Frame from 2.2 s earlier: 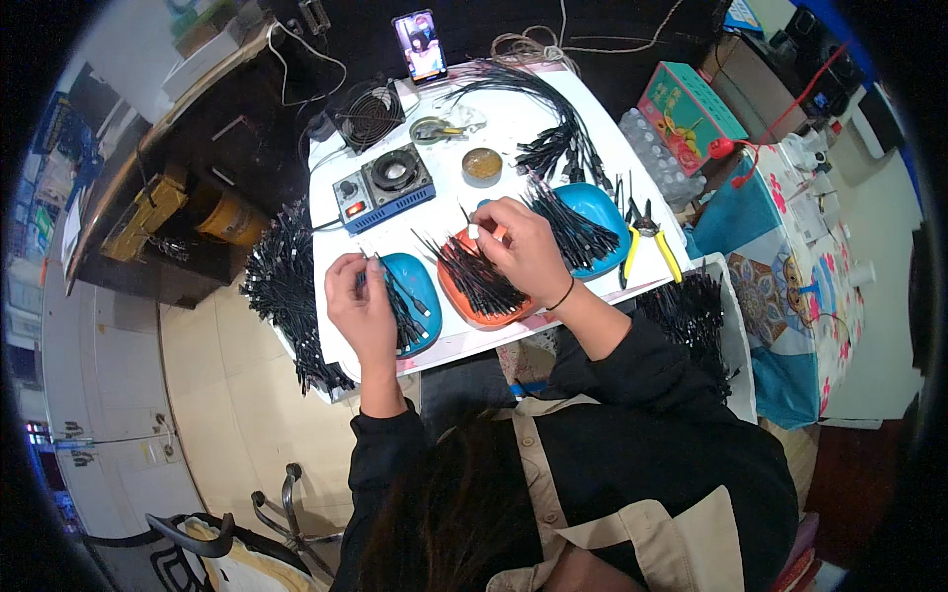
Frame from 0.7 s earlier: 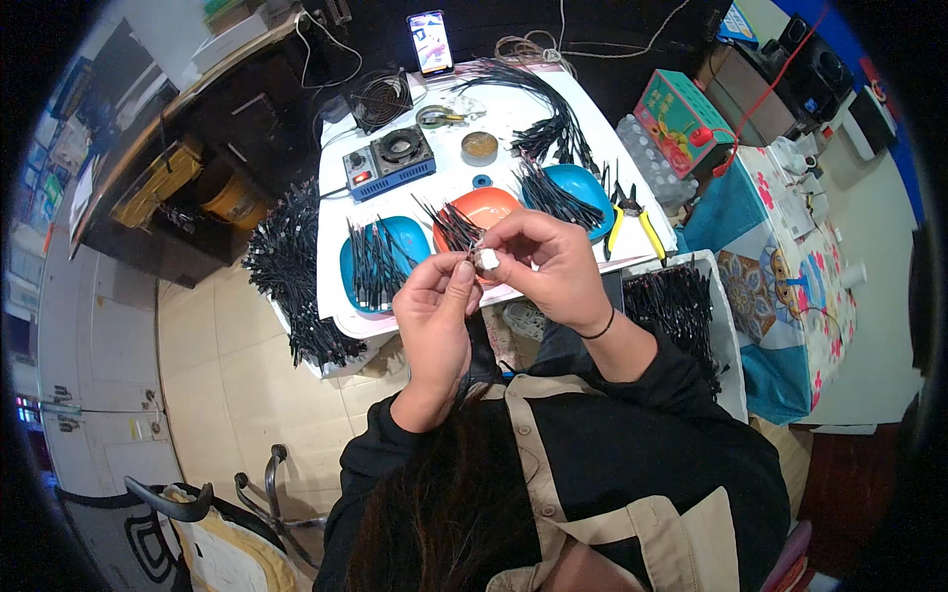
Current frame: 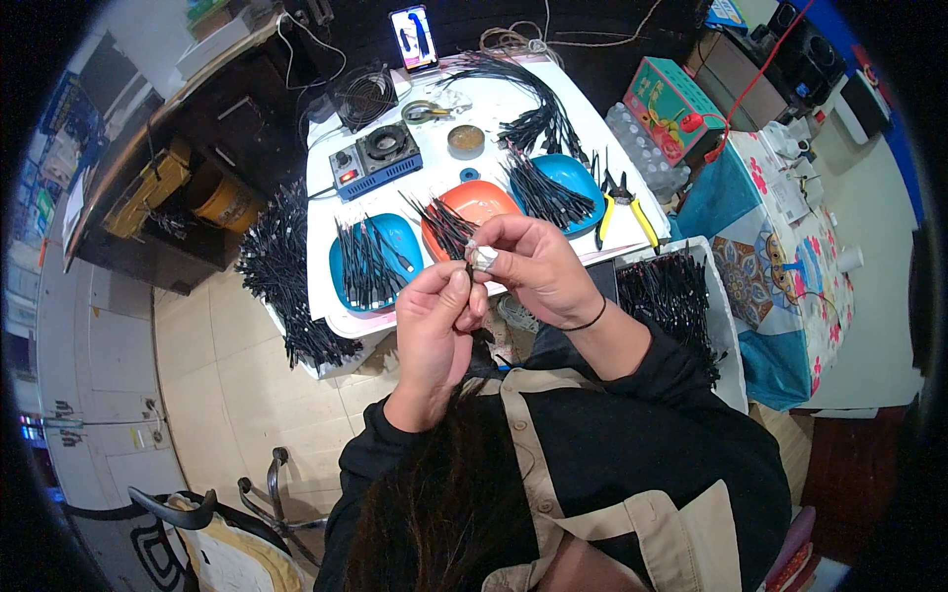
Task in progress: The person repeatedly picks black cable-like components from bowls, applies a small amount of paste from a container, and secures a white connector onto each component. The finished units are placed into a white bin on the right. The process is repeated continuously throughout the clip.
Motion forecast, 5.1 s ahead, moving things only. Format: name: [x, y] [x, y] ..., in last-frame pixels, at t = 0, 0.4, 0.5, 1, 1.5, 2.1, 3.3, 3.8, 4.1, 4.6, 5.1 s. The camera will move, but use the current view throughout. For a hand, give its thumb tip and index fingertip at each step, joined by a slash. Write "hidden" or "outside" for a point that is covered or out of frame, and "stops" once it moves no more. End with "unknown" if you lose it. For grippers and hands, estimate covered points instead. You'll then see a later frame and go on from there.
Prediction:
short black cable with silver plug: [470, 275] [479, 281] [487, 283] [469, 253] [480, 250] [494, 280] [505, 264] [502, 301] [513, 286] [526, 285] [495, 241]
short black cable: [472, 271] [481, 278] [490, 280] [471, 251] [485, 262] [497, 286] [507, 261] [503, 313] [515, 281] [527, 284] [498, 239]
short black cable: hidden hidden hidden [521, 175] [522, 193] [502, 258] [511, 259] [509, 265] [516, 277] [529, 281] [498, 239]
left hand: [460, 273]/[477, 270] [475, 290]/[481, 275] [479, 292]/[483, 279] [469, 252]/[478, 251] [466, 216]/[477, 205] [487, 244]/[490, 230] [502, 263]/[501, 249] [498, 265]/[500, 251] [508, 278]/[518, 269] [523, 289]/[534, 281] [494, 246]/[504, 245]
right hand: [484, 258]/[471, 248] [490, 261]/[468, 250] [493, 263]/[470, 249] [539, 189]/[545, 184] [525, 210]/[532, 199] [508, 272]/[516, 249] [531, 256]/[526, 243] [529, 258]/[523, 249] [537, 263]/[517, 249] [530, 258]/[515, 254] [575, 128]/[581, 134]

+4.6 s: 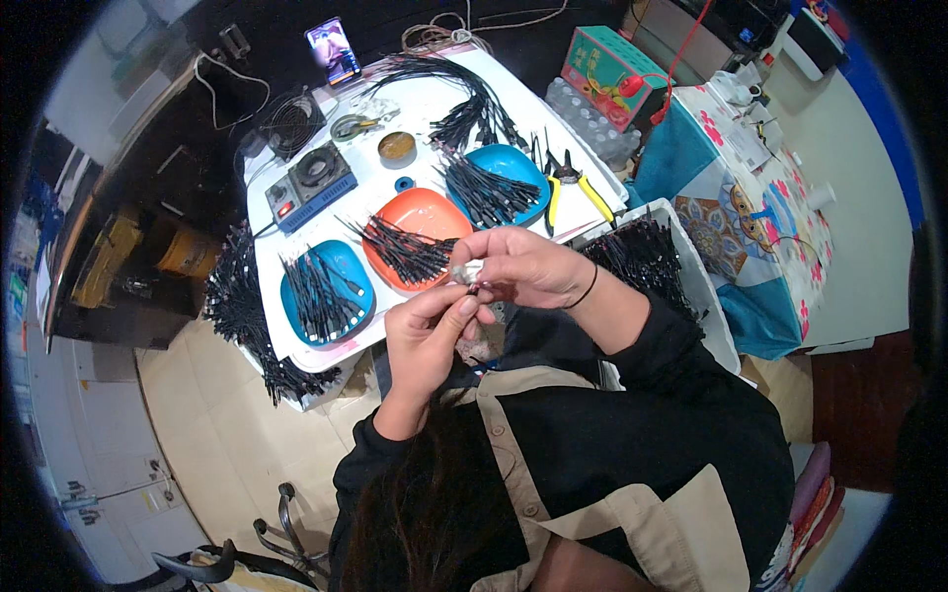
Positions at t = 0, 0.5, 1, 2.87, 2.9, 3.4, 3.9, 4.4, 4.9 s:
short black cable with silver plug: [472, 293] [436, 251] [425, 280] [476, 289] [477, 289] [480, 310] [480, 307] [477, 311] [480, 339]
short black cable: [474, 292] [439, 248] [432, 292] hidden hidden hidden hidden hidden hidden
short black cable: [476, 289] [439, 248] [437, 291] hidden hidden hidden hidden hidden hidden
long black USB cable: hidden [533, 142] [527, 138] [479, 286] [479, 286] [481, 307] [480, 305] [479, 308] [483, 336]
left hand: [470, 298]/[481, 287] [436, 256]/[447, 252] [413, 237]/[427, 233] [468, 287]/[477, 271] [471, 289]/[479, 272] [472, 312]/[488, 305] [478, 309]/[491, 302] [480, 315]/[489, 313] [473, 343]/[485, 346]
right hand: [471, 265]/[456, 263] [509, 113]/[517, 117] [505, 94]/[517, 101] [493, 272]/[487, 259] [492, 273]/[487, 261] [500, 284]/[479, 270] [486, 287]/[476, 273] [481, 301]/[495, 301] [530, 303]/[522, 283]

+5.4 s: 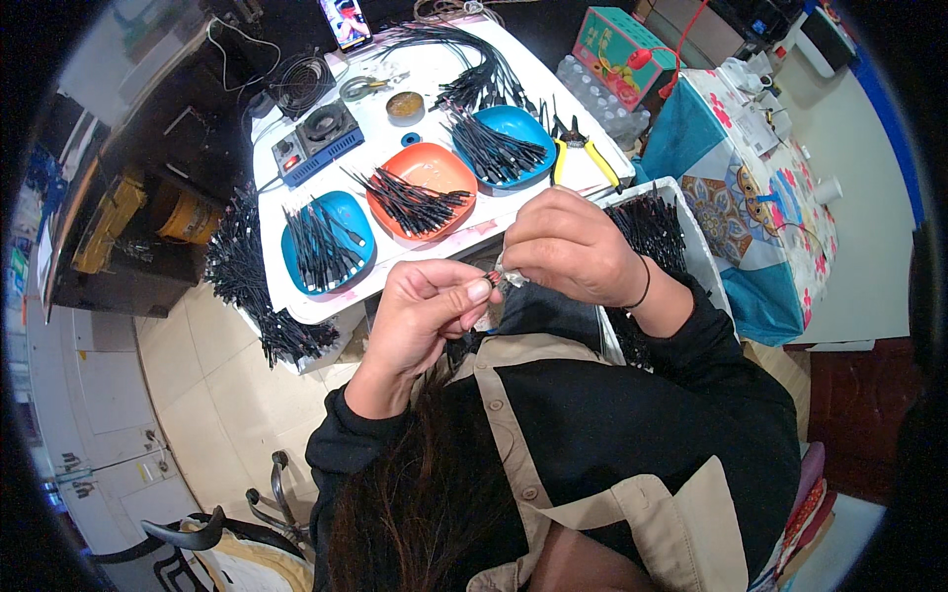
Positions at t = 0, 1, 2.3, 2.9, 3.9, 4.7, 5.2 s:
short black cable with silver plug: [487, 281] [489, 273] [386, 244] [402, 268] [431, 298] [439, 300] [441, 304]
long black USB cable: [490, 278] [492, 270] [389, 241] [408, 272] [432, 297] [444, 298] [442, 306]
left hand: [484, 283]/[497, 288] [490, 288]/[488, 275] [380, 244]/[393, 247] [381, 275]/[404, 272] [411, 302]/[429, 292] [434, 305]/[442, 294] [426, 307]/[448, 298]
right hand: [521, 272]/[511, 259] [513, 268]/[513, 256] outside [437, 250]/[405, 217] [468, 284]/[447, 274] [467, 286]/[462, 289] [461, 293]/[457, 276]

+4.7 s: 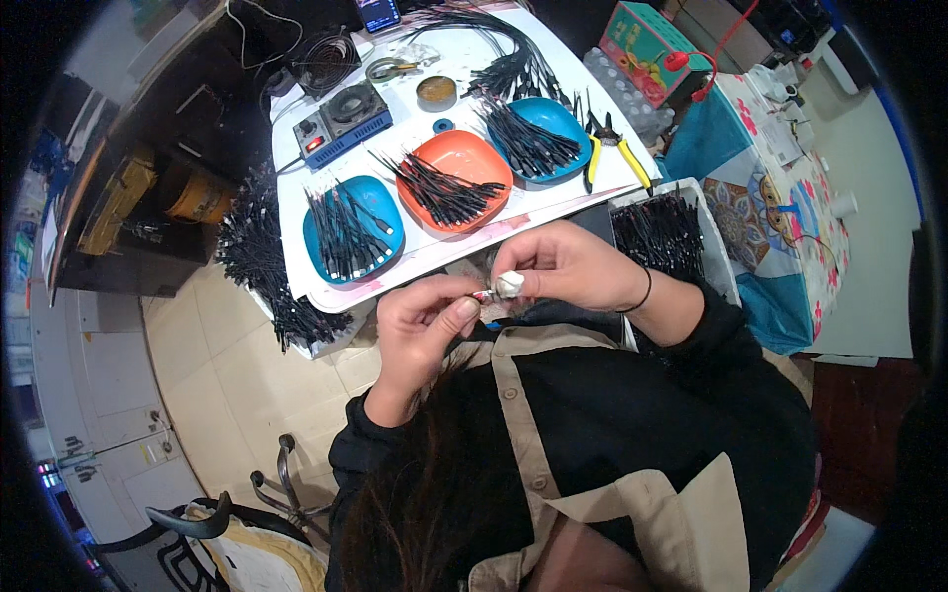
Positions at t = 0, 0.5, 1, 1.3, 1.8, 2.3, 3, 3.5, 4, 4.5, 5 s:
short black cable with silver plug: [478, 297] [483, 302] [482, 300] [467, 288] [467, 271] [463, 294] [483, 254] hidden hidden hidden hidden
long black USB cable: [483, 296] [484, 305] [485, 298] [470, 286] [469, 269] [466, 293] [487, 252] [422, 215] [392, 231] [399, 234] [399, 228]
left hand: [473, 303]/[481, 291] [467, 305]/[489, 296] [472, 306]/[476, 291] [460, 295]/[460, 280] [451, 299]/[458, 268] [450, 302]/[467, 286] [478, 259]/[483, 247] [419, 119]/[418, 117] [411, 99]/[413, 94] [408, 98]/[412, 97] [406, 86]/[406, 83]
right hand: [508, 284]/[502, 287] [504, 293]/[502, 275] [494, 289]/[491, 284] [508, 272]/[492, 253] [481, 277]/[478, 278] [487, 284]/[475, 268] [507, 246]/[502, 236] [521, 219]/[505, 209] [507, 245]/[495, 237] [504, 241]/[493, 236] [499, 244]/[491, 235]

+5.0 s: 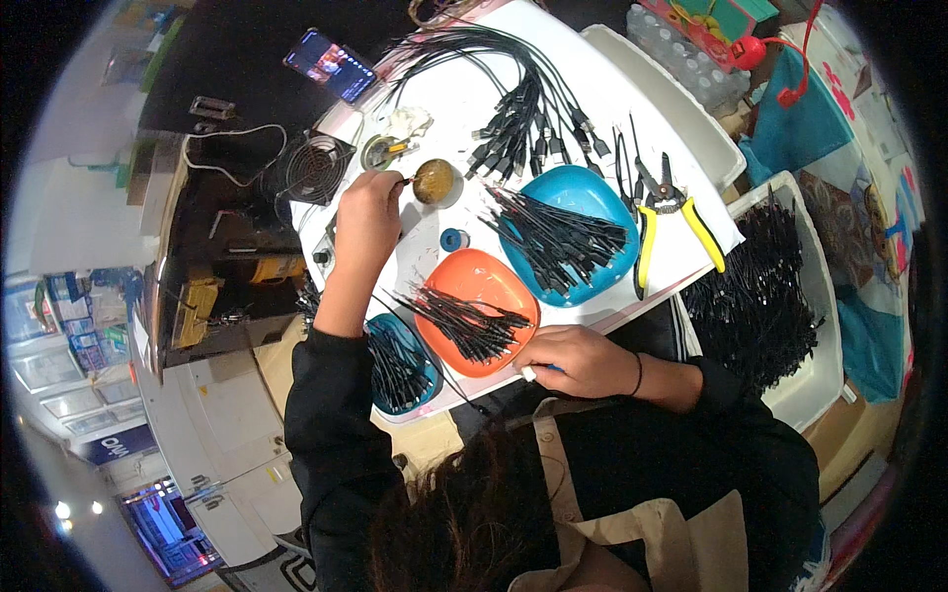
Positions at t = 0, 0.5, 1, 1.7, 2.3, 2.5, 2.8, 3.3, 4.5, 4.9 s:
long black USB cable: [432, 363] [428, 391] [422, 386] [424, 384] [403, 495] [508, 476] [880, 421] [719, 256] hidden hidden
short black cable with silver plug: hidden hidden hidden hidden hidden hidden hidden hidden [369, 337] [406, 384]
short black cable: hidden hidden hidden hidden hidden hidden hidden hidden [455, 290] [440, 316]
left hand: [397, 188]/[397, 183] [327, 257]/[324, 251] [337, 236]/[337, 226] [333, 230]/[337, 227] [346, 430]/[349, 417] [478, 487]/[483, 466] [609, 455]/[618, 415] [471, 399]/[474, 388] [361, 329]/[360, 327] [383, 357]/[390, 346]
right hand: [534, 372]/[524, 365] [537, 368]/[525, 362] [535, 369]/[527, 362] [541, 370]/[531, 364] [481, 455]/[445, 389] [509, 474]/[492, 422] [849, 439]/[841, 414] [724, 267]/[728, 263] [467, 285]/[468, 280] [438, 308]/[432, 297]

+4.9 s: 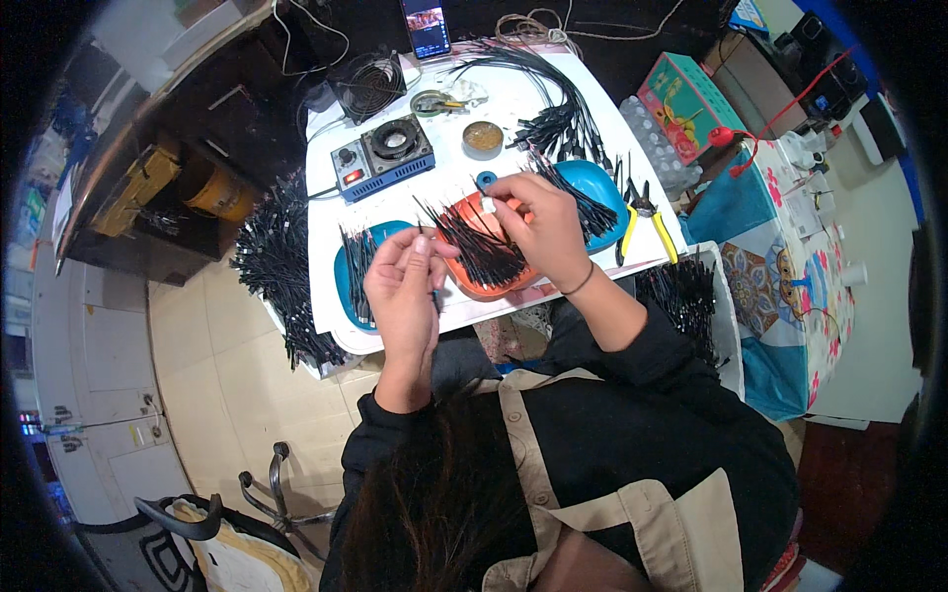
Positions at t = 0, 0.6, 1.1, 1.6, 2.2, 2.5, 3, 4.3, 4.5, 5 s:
short black cable with silver plug: [430, 274] [484, 324] [485, 290] [485, 299] [484, 310] [491, 310] [495, 323] [509, 318] [512, 318] [503, 279]
short black cable: [492, 215] [492, 327] [489, 285] [488, 291] [488, 305] [495, 306] [499, 319] [512, 315] [515, 314] [505, 277]
left hand: [421, 236]/[429, 230] [465, 275]/[471, 257] [477, 284]/[483, 276] [478, 300]/[491, 296] [477, 309]/[483, 298] [482, 309]/[494, 309] [484, 321]/[504, 328] [501, 323]/[513, 311] [508, 323]/[519, 308] [503, 288]/[508, 276]
right hand: [495, 206]/[493, 196] [489, 293]/[492, 286] [501, 271]/[497, 249] [503, 271]/[494, 259] [505, 294]/[497, 283] [516, 301]/[496, 281] [518, 305]/[498, 293] [527, 297]/[510, 285] [530, 299]/[511, 294] [567, 202]/[566, 200]

